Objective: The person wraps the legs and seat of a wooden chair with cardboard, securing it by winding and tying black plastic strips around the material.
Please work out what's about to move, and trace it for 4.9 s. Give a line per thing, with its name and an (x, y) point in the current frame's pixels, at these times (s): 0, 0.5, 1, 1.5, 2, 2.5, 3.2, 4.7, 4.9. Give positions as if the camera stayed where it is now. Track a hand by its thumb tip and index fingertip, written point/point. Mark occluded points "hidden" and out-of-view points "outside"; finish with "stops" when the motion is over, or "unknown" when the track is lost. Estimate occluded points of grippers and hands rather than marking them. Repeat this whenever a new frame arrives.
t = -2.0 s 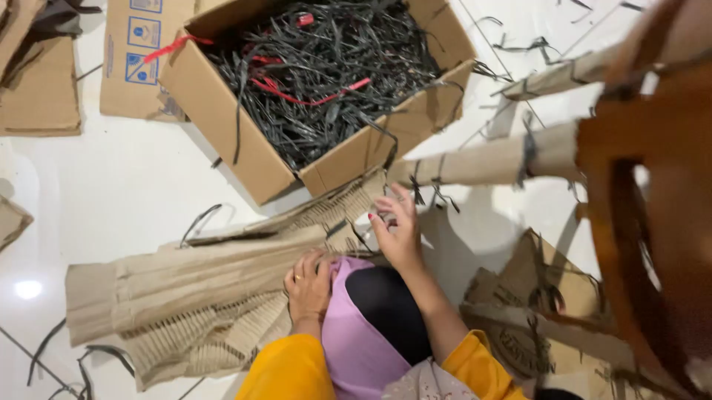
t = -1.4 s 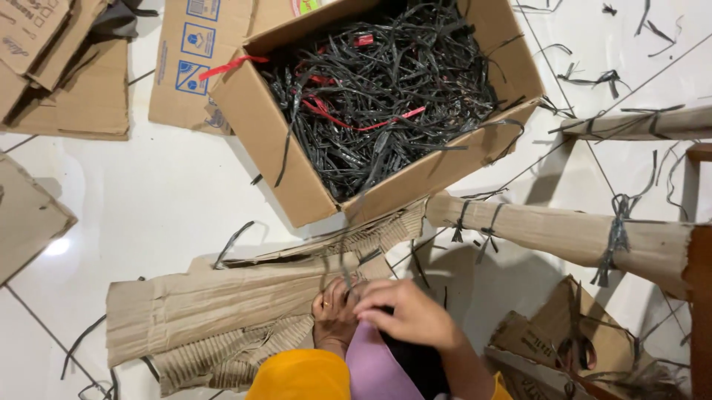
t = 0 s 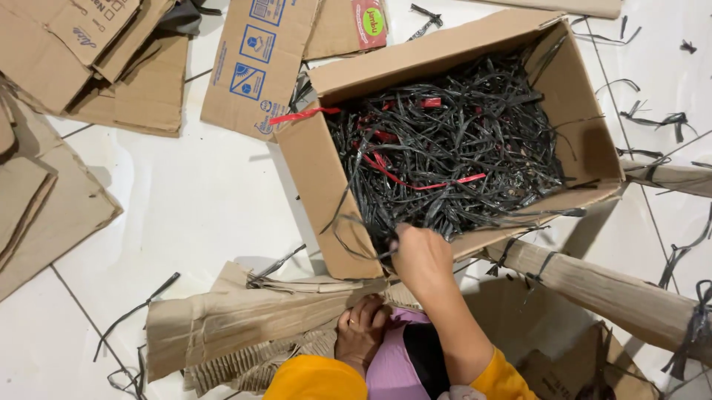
bunch of black plastic strips: (406, 220) (464, 275) outside outside outside outside stops
left hand: (389, 325)/(390, 309) (379, 317)/(382, 306) (384, 313)/(383, 305) (376, 354)/(394, 352) outside outside outside/(526, 397) outside/(521, 398) outside
right hand: (400, 245)/(405, 245) (461, 294)/(466, 320) outside outside outside outside outside outside outside

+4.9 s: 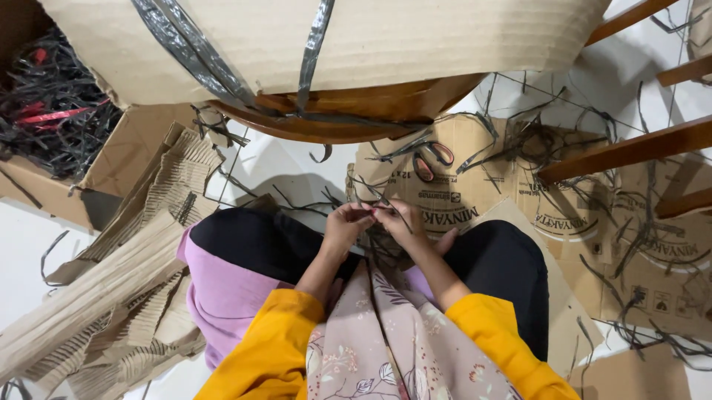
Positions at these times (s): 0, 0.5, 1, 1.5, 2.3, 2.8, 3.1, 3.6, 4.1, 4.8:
black plastic strip: (372, 202) (370, 198) (372, 201) (356, 208) (358, 199) (381, 189) (385, 182) (391, 179) (388, 182) (387, 183)
left hand: (378, 216)/(372, 207) (369, 208)/(368, 209) (367, 212)/(366, 198) (338, 186)/(338, 205) (313, 175)/(321, 183) (354, 179)/(360, 191) (368, 184)/(369, 187) (383, 191)/(382, 186) (382, 191)/(378, 186) (388, 195)/(384, 189)
right hand: (377, 209)/(378, 203) (375, 203)/(375, 200) (378, 214)/(386, 206) (362, 230)/(361, 225) (381, 210)/(378, 218) (407, 193)/(402, 191) (403, 205)/(403, 210) (389, 208)/(388, 211) (387, 190)/(391, 191) (374, 217)/(373, 222)

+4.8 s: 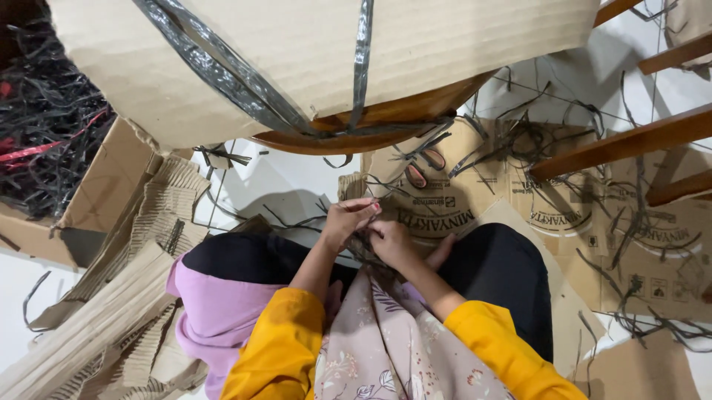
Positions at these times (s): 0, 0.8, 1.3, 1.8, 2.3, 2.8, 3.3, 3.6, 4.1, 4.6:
bunch of black plastic strips: (365, 247) (365, 247) (365, 247) (365, 247) (365, 247) (365, 247) (365, 241) (344, 220) (442, 185) (417, 197)
left hand: (381, 206)/(376, 200) (373, 201)/(371, 198) (380, 206)/(378, 206) (374, 209)/(377, 202) (371, 212)/(370, 207) (363, 205)/(359, 203) (337, 214)/(336, 214) (363, 250)/(357, 244) (368, 258)/(366, 257) (355, 239)/(332, 206)
right hand: (368, 229)/(367, 234) (372, 207)/(376, 200) (379, 203)/(378, 202) (382, 205)/(397, 189) (382, 205)/(383, 202) (397, 191)/(400, 191) (352, 263)/(366, 232) (367, 239)/(369, 233) (432, 202)/(445, 195) (416, 171)/(429, 132)

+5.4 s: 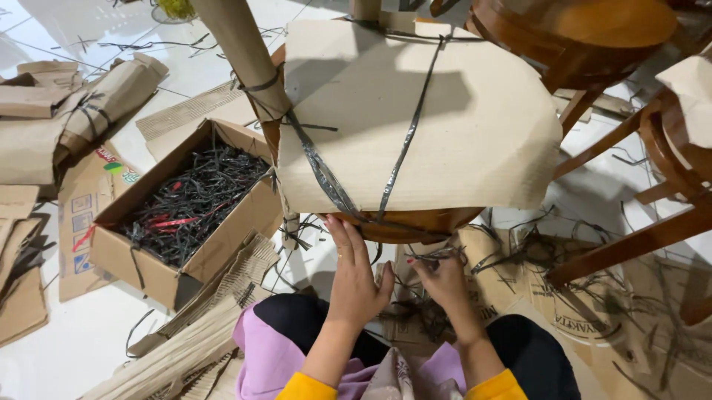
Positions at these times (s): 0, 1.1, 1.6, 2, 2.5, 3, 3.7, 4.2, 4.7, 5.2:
wooden chair wrapped in cardboard: (406, 124) (348, 117) (329, 127) (330, 129) (274, 165) (260, 180) (277, 166) (391, 153) stops
long creased cardboard piece: (178, 358) (178, 358) (178, 358) (178, 358) (178, 358) (178, 358) (178, 358) (178, 358) (178, 358) (117, 384)
left hand: (387, 266)/(349, 223) (341, 291)/(310, 261) (323, 281)/(287, 261) (334, 297)/(299, 269) (380, 301)/(368, 287) (374, 293)/(366, 294) (376, 344)/(393, 313) (297, 386)/(309, 378) (279, 381)/(285, 382) (265, 371)/(276, 373)
right hand: (412, 261)/(417, 249) (299, 238)/(321, 232) (249, 237)/(269, 225) (346, 282)/(339, 277) (405, 217)/(431, 205) (383, 235)/(394, 227) (383, 265)/(407, 245) (296, 339)/(294, 332) (208, 359)/(198, 352) (222, 334)/(220, 298)

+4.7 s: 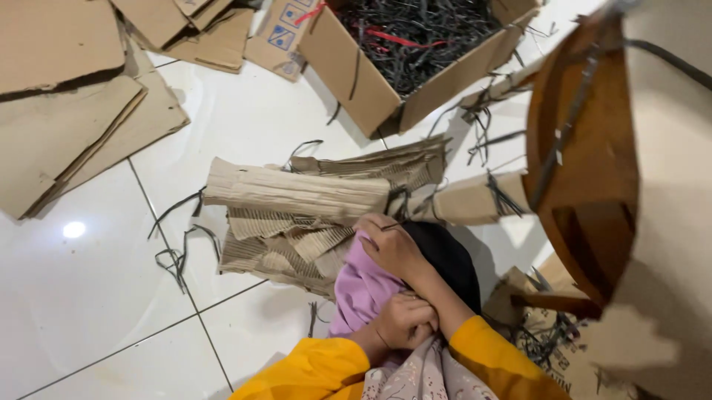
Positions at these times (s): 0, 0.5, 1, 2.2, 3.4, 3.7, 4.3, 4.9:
wooden chair wrapped in cardboard: (640, 183) (640, 183) (640, 183) (640, 183) (665, 130) (691, 125) outside outside
long creased cardboard piece: (295, 191) (290, 200) (414, 273) (629, 344) (564, 318) (565, 312) (558, 304) (559, 311)
left hand: (425, 320)/(433, 328) (415, 298)/(423, 309) (434, 320)/(442, 331) (584, 359)/(626, 340) (615, 287)/(666, 239) (621, 263)/(667, 195) (591, 280)/(613, 213) (531, 331)/(543, 287)
right hand: (363, 237)/(359, 224) (365, 212)/(385, 182) (503, 332)/(507, 315) (689, 349)/outside (582, 292)/(610, 296) (582, 281)/(609, 288) (581, 274)/(620, 284) (564, 283)/(608, 281)

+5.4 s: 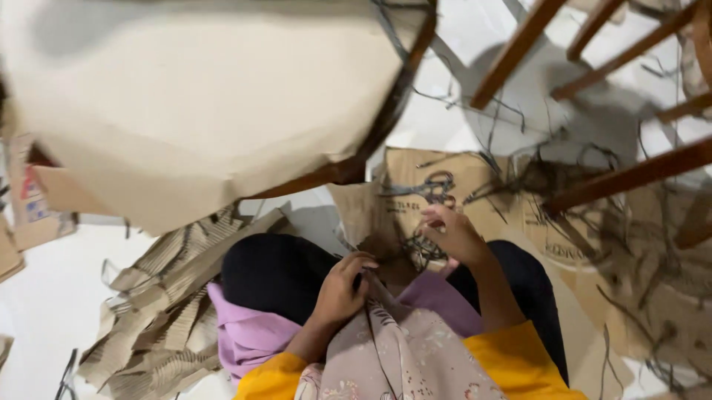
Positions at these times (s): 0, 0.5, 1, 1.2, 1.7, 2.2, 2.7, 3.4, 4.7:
long creased cardboard piece: (362, 217) (362, 217) (362, 217) (362, 217) (362, 217) (362, 217) (351, 207) (357, 201) (356, 199)
black plastic strip: hidden hidden (441, 233) (428, 234) (435, 196) (404, 179) (366, 194) (346, 194) (322, 207)
left hand: (364, 277)/(376, 266) (390, 279)/(390, 277) (391, 283)/(395, 280) (390, 286)/(395, 280) (397, 272)/(402, 265) (321, 244)/(320, 241) (347, 209)/(325, 191) (344, 205)/(334, 202) (288, 223)/(297, 227)
right hand: (420, 231)/(419, 212) (409, 235)/(426, 237) (446, 234)/(443, 230) (429, 241)/(427, 232) (450, 216)/(452, 203) (426, 200)/(422, 182) (349, 193)/(357, 171) (334, 198)/(346, 170) (329, 191)/(354, 164)

